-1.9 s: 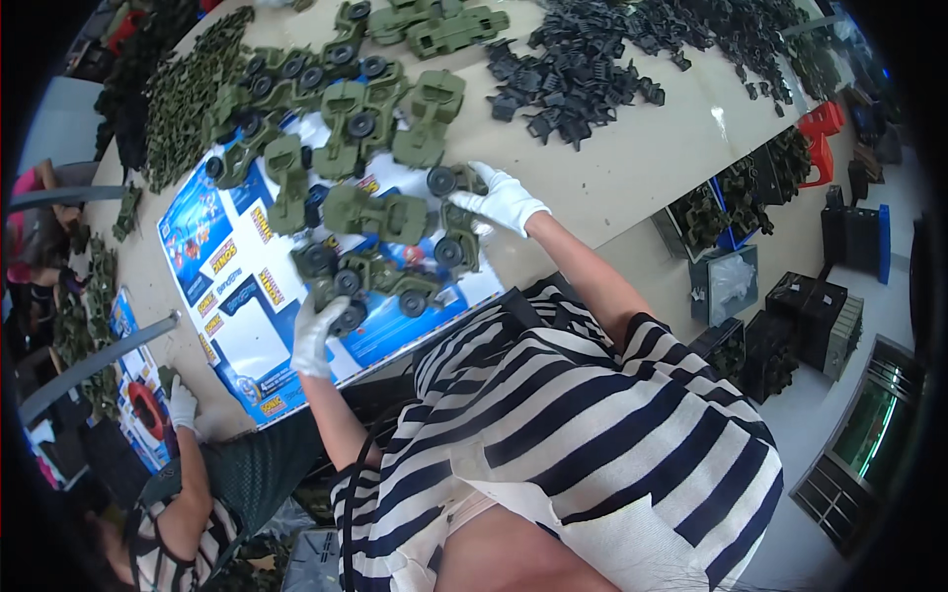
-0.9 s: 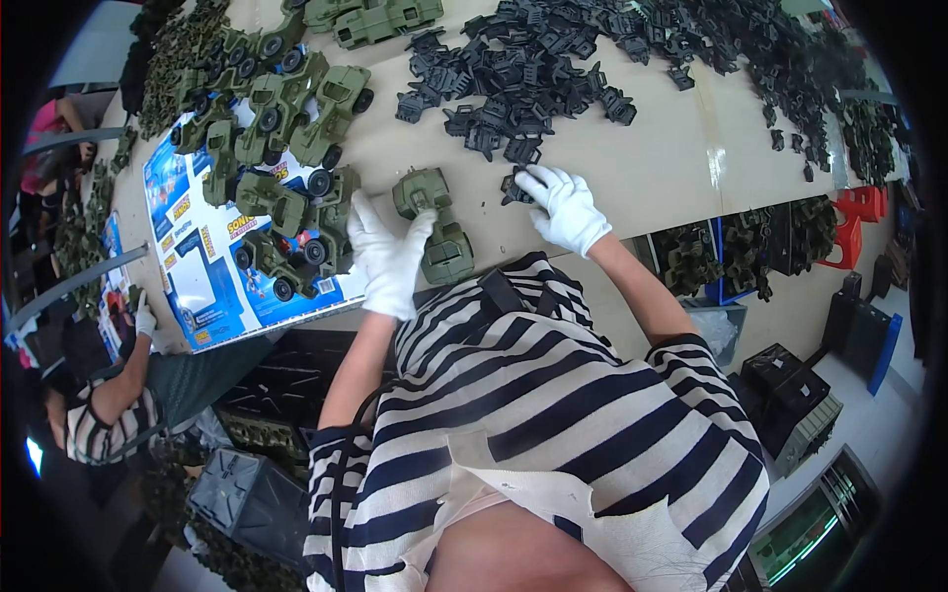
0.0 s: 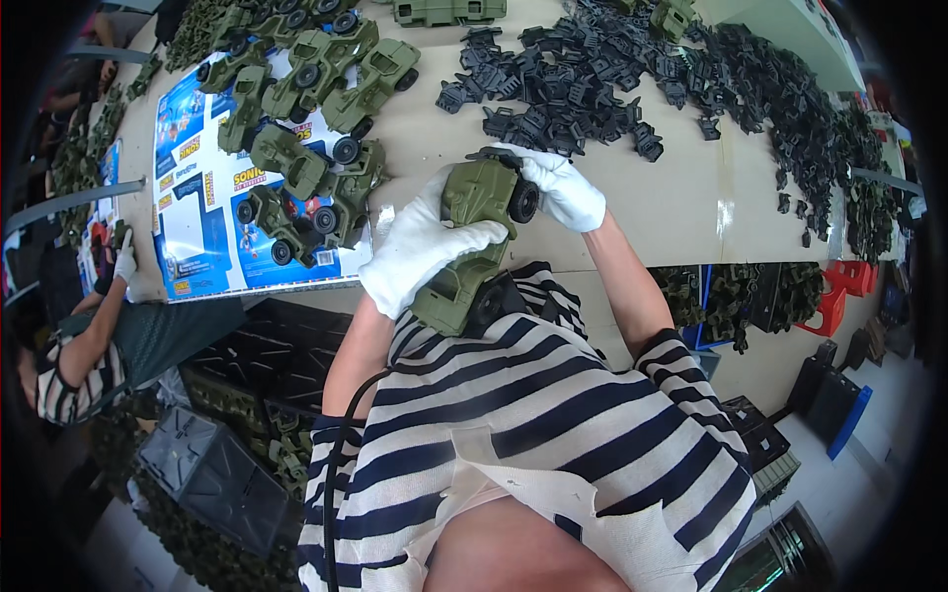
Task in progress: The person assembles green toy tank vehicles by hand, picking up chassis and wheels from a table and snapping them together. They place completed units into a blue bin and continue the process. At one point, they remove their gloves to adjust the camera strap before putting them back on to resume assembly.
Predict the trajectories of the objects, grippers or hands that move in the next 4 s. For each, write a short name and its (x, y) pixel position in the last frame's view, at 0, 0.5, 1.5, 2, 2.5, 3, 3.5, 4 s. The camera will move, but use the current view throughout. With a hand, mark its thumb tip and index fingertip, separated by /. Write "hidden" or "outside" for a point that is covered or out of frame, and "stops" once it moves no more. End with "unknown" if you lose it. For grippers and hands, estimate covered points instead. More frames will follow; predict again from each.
green toy jeep: (471, 244) (467, 239) (443, 203) stops
green toy jeep: (354, 185) (354, 185) (353, 161) (368, 205) (383, 234) (433, 229) (437, 231) (413, 202)
black plastic grille piece: hidden hidden hidden (552, 172) (535, 202) (485, 151) (476, 151) (433, 154)
left hand: (501, 233)/(484, 178) (480, 227)/(438, 155) (388, 176)/(337, 141) (384, 201)/(369, 170) (402, 226)/(395, 184) (457, 232)/(460, 194) (460, 230)/(461, 196) (419, 220)/(401, 177)
right hand: (522, 161)/(491, 150) (504, 142)/(466, 155) (453, 149)/(463, 135) (547, 175)/(561, 176) (550, 213)/(535, 178) (512, 160)/(487, 142) (508, 165)/(483, 150) (423, 175)/(420, 158)

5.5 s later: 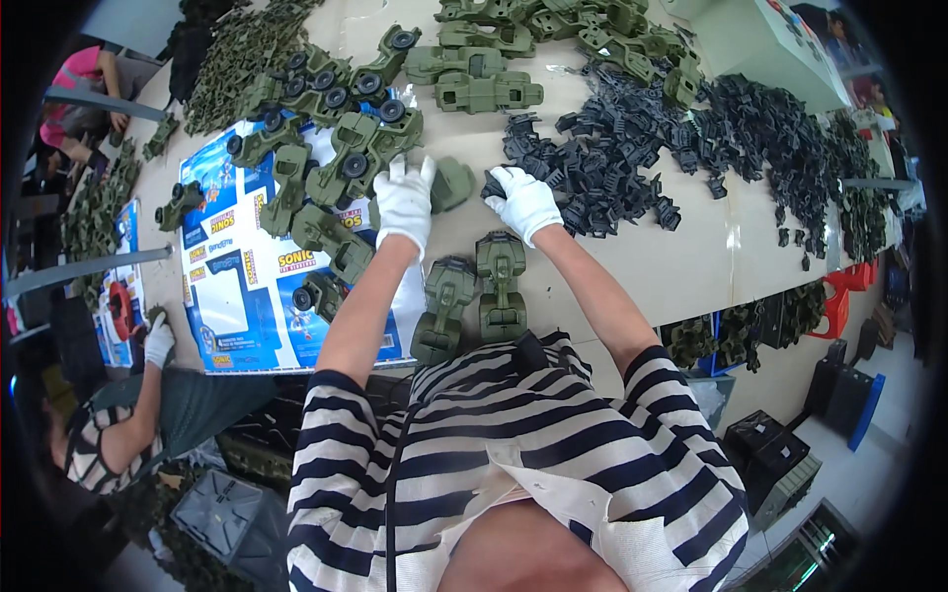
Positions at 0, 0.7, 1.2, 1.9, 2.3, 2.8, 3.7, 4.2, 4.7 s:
green toy jeep: (437, 184) (414, 223) (480, 310) (491, 324) (499, 311) (487, 322) (472, 289) (472, 289) hidden
green toy jeep: (332, 241) (332, 241) (332, 241) (332, 241) (332, 241) (332, 241) (343, 250) (425, 300) (448, 302)
black plastic grille piece: (495, 185) (489, 187) (500, 204) (509, 231) (490, 238) (476, 257) hidden hidden hidden
left hand: (416, 190)/(426, 161) (410, 210)/(388, 219) (476, 311)/(470, 253) (504, 330)/(496, 270) (511, 309)/(452, 241) (477, 280)/(460, 246) (342, 228)/(313, 222) (425, 288)/(412, 244) (448, 298)/(435, 245)
right hand: (496, 196)/(498, 175) (489, 200)/(501, 176) (528, 211)/(502, 194) (540, 238)/(507, 220) (512, 227)/(485, 230) (487, 271)/(479, 246) (549, 200)/(558, 188) (539, 205)/(547, 203) (522, 220)/(546, 199)

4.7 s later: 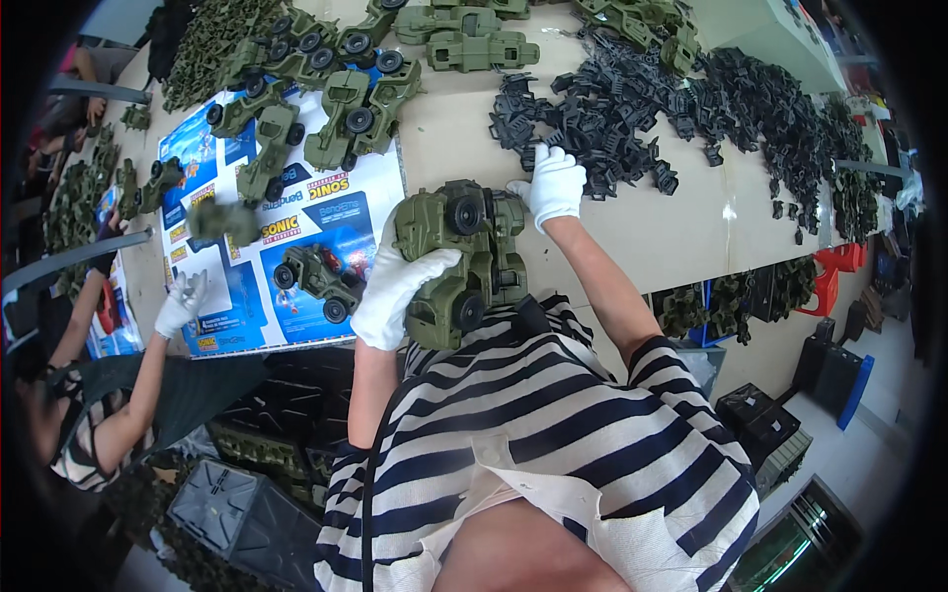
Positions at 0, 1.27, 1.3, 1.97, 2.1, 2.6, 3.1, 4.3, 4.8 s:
green toy jeep: (440, 266) (469, 280) (466, 281) (459, 292) (460, 293) (483, 279) (478, 284) (399, 184) (399, 184)
black plastic grille piece: (533, 160) (501, 213) (500, 208) (471, 188) (472, 188) (480, 192) (471, 201) hidden (428, 142)
left hand: (443, 259)/(428, 204) (491, 297)/(467, 206) (488, 296)/(466, 208) (493, 288)/(467, 211) (494, 288)/(468, 211) (503, 285)/(436, 195) (466, 233)/(448, 199) (323, 273)/(270, 286) (323, 286)/(284, 285)
right hand: (515, 182)/(540, 160) (500, 203)/(478, 186) (509, 206)/(480, 187) (504, 200)/(473, 191) (502, 207)/(474, 193) (483, 268)/(467, 192) (488, 216)/(473, 192) (461, 151)/(478, 124) (584, 189)/(588, 181)

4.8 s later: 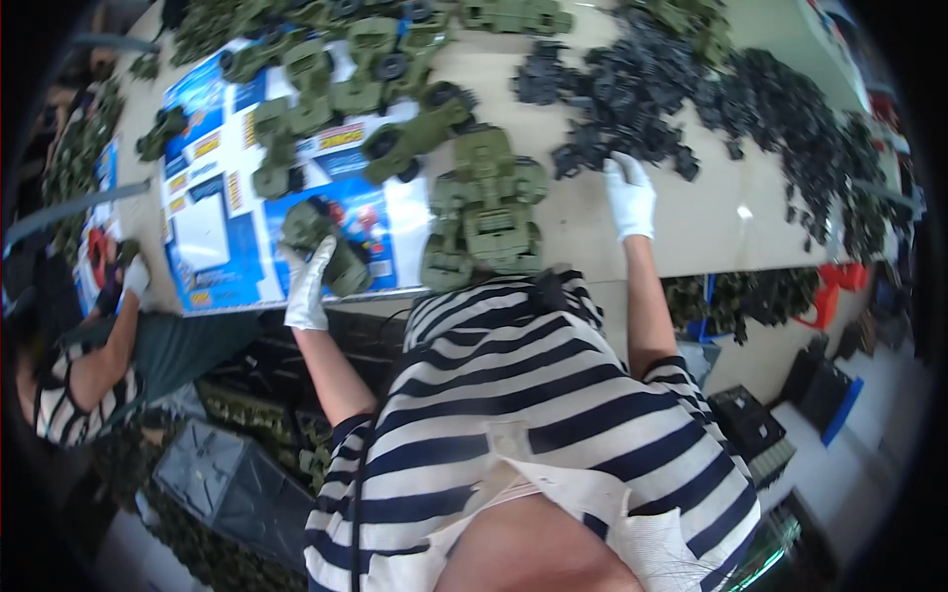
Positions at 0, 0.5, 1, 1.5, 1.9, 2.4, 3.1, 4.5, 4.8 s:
green toy jeep: (326, 247) (345, 237) (493, 229) (503, 246) (505, 245) (516, 252) (491, 222) (452, 153) (409, 159)
green toy jeep: (274, 147) (274, 147) (274, 147) (274, 147) (274, 147) (274, 147) (274, 147) (274, 140) (281, 186)
black plastic grille piece: hidden (564, 150) (528, 146) (526, 145) (529, 146) (513, 161) (486, 135) hidden hidden
left hand: (327, 239)/(285, 237) (347, 218)/(336, 203) (523, 243)/(515, 179) (540, 226)/(529, 180) (543, 225)/(534, 181) (528, 227)/(479, 136) (503, 189)/(467, 121) (291, 158)/(269, 161) (280, 212)/(276, 192)
right hand: (608, 164)/(612, 156) (549, 164)/(570, 143) (554, 144)/(538, 115) (564, 147)/(529, 139) (563, 153)/(528, 140) (530, 176)/(510, 150) (514, 150)/(504, 130) (495, 109)/(509, 105) (554, 142)/(560, 130)

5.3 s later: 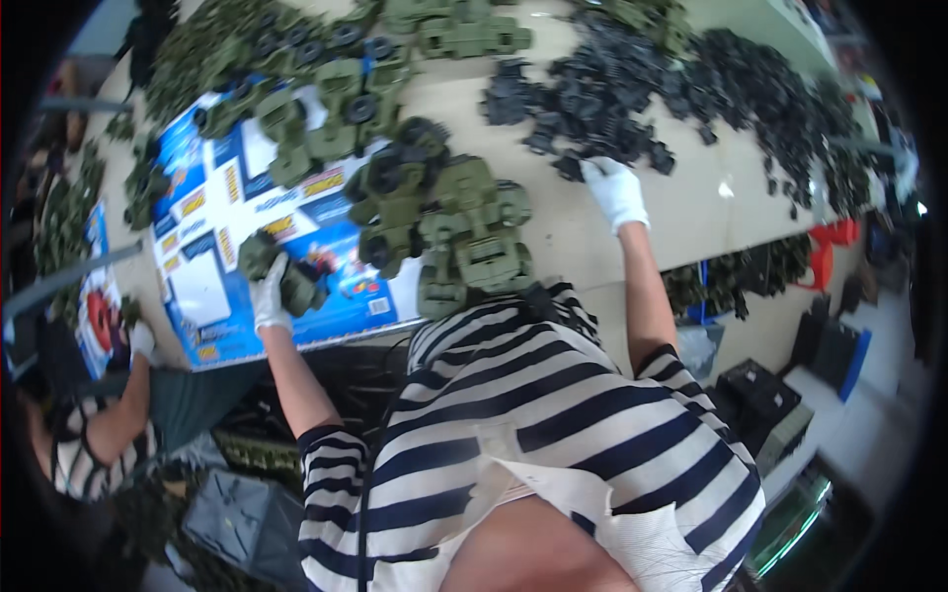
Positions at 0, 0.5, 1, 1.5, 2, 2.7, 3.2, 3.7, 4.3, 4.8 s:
green toy jeep: (393, 200) (393, 200) (393, 200) (393, 200) (393, 200) (393, 200) (393, 200) (393, 200) (391, 190) (376, 243)
green toy jeep: (281, 272) (317, 291) (484, 258) (510, 284) (508, 297) (505, 287) (504, 283) (502, 292) (528, 230) (524, 247)
black plastic grille piece: (572, 167) (565, 165) (552, 217) (549, 172) (523, 191) (525, 183) (517, 182) (494, 205) hidden hidden
left hand: (275, 259)/(260, 255) (285, 282)/(301, 261) (476, 263)/(472, 232) (519, 284)/(501, 221) (532, 284)/(513, 225) (533, 273)/(514, 214) (533, 259)/(504, 204) (514, 258)/(473, 187) (410, 203)/(371, 187) (398, 263)/(371, 249)
right hand: (582, 163)/(587, 162) (566, 175)/(582, 158) (562, 231)/(554, 199) (561, 196)/(544, 162) (552, 205)/(514, 182) (558, 193)/(514, 174) (549, 173)/(510, 172) (523, 213)/(499, 191) (567, 153)/(548, 139) (556, 160)/(530, 148)

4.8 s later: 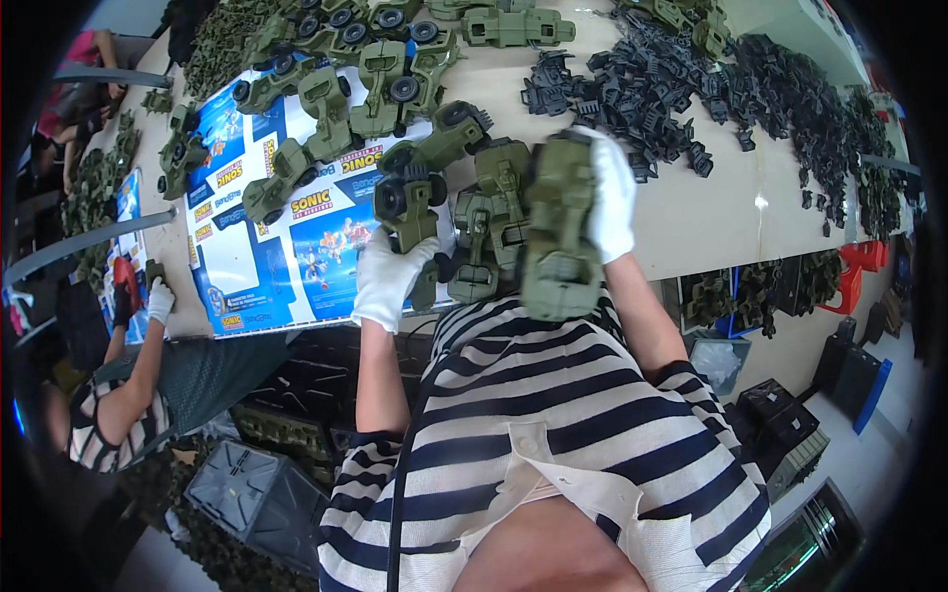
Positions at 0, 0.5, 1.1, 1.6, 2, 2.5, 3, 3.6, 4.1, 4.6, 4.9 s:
green toy jeep: (441, 141) (410, 155) (409, 135) (497, 172) (515, 175) (517, 172) (532, 233) (525, 235) (605, 275) (731, 363) (745, 350)
green toy jeep: (412, 222) (409, 218) (429, 240) (416, 223) (403, 238) (407, 229) (411, 232) (407, 238) (452, 258) (674, 300) (705, 294)
green toy jeep: (561, 226) (443, 210) (443, 210) (443, 210) (443, 210) (443, 210) (460, 243) (467, 230) (626, 295) (784, 363) (785, 328)
left hand: (433, 242)/(407, 227) (431, 253)/(369, 234) (429, 246)/(407, 226) (460, 210)/(430, 207) (405, 244)/(403, 240) (408, 230)/(411, 216) (405, 227)/(414, 214) (412, 256)/(416, 222) (477, 288)/(486, 260) (696, 334)/(692, 320) (730, 315)/(726, 308)
right hand: (596, 146)/(571, 133) (428, 156)/(418, 139) (440, 157)/(399, 111) (516, 176)/(497, 126) (482, 246)/(448, 238) (489, 164)/(531, 147) (520, 241)/(556, 222) (530, 230)/(522, 206) (606, 284)/(600, 236) (731, 372)/(719, 337) (742, 354)/(727, 336)

